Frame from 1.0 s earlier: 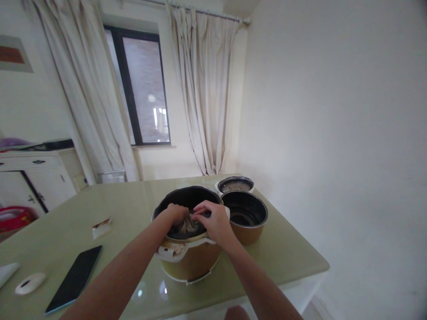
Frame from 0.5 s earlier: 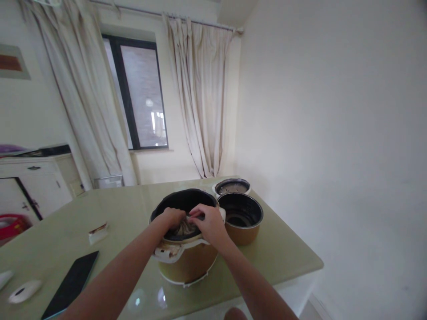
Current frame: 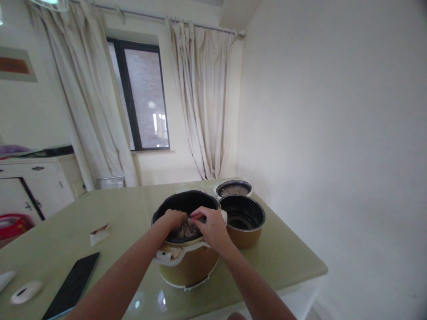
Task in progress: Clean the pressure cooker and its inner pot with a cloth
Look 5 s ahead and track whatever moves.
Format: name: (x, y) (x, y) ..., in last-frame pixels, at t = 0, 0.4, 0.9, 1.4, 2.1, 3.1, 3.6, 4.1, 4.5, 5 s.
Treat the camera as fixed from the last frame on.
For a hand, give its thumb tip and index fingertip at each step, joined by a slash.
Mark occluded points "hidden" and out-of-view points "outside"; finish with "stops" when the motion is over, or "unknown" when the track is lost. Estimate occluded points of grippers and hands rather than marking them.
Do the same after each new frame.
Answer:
grey patterned cloth: (186, 230) (186, 229) (189, 224) (181, 228) (190, 198) (188, 194) (205, 200) (190, 226) (204, 224) (182, 199)
left hand: (184, 232)/(185, 226) (184, 232)/(184, 226) (183, 223)/(187, 219) (165, 232)/(179, 231) (184, 191)/(186, 185) (167, 202)/(171, 200) (167, 204)/(171, 197) (169, 204)/(173, 199) (169, 203)/(173, 199) (169, 193)/(174, 202)
right hand: (193, 221)/(190, 218) (193, 220)/(189, 218) (193, 220)/(190, 217) (191, 222)/(191, 219) (199, 206)/(208, 191) (189, 210)/(184, 216) (193, 219)/(198, 217) (169, 224)/(173, 224) (206, 225)/(207, 221) (187, 215)/(184, 223)

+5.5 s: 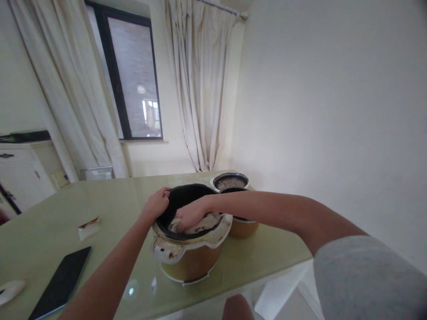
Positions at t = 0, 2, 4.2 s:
grey patterned cloth: (199, 225) hidden (204, 202)

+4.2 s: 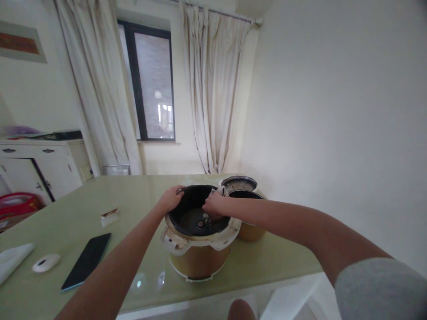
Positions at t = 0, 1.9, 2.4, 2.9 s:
grey patterned cloth: (212, 201) hidden (203, 194) (198, 221)

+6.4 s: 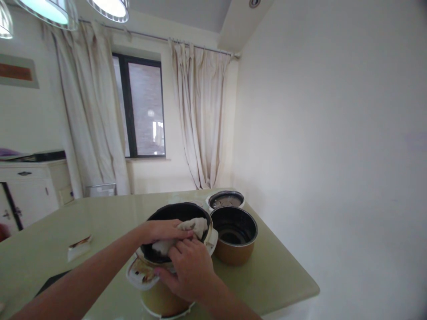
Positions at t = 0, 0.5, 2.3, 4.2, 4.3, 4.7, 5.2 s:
grey patterned cloth: (185, 232) (180, 232) (169, 232) hidden (188, 220) (165, 231) (160, 240)
left hand: (193, 238)/(185, 247) (179, 243)/(172, 246) (162, 244)/(158, 236) unknown
right hand: (154, 274)/(170, 259) (155, 273)/(169, 262) (158, 265)/(174, 258) (179, 248)/(183, 222) (179, 248)/(183, 224) (177, 249)/(178, 235) (178, 249)/(179, 244)

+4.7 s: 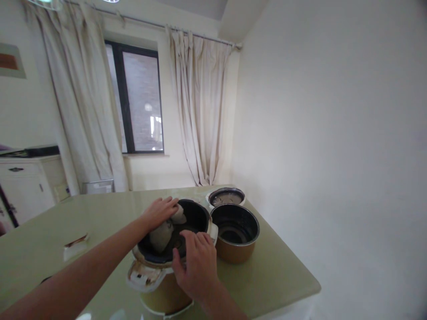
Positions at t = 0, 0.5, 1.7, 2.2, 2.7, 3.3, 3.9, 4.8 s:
grey patterned cloth: (165, 230) (160, 240) (159, 244) (181, 237) (159, 241) (183, 234) (151, 245) (159, 240)
left hand: (171, 211)/(175, 213) (160, 234)/(165, 233) (169, 233)/(167, 231) (194, 231)/(196, 233) (166, 227)/(163, 228) (194, 228)/(197, 228) (167, 249)/(157, 244) (169, 232)/(169, 227)
right hand: (178, 251)/(179, 236) (179, 250)/(179, 246) (178, 251)/(180, 251) stops

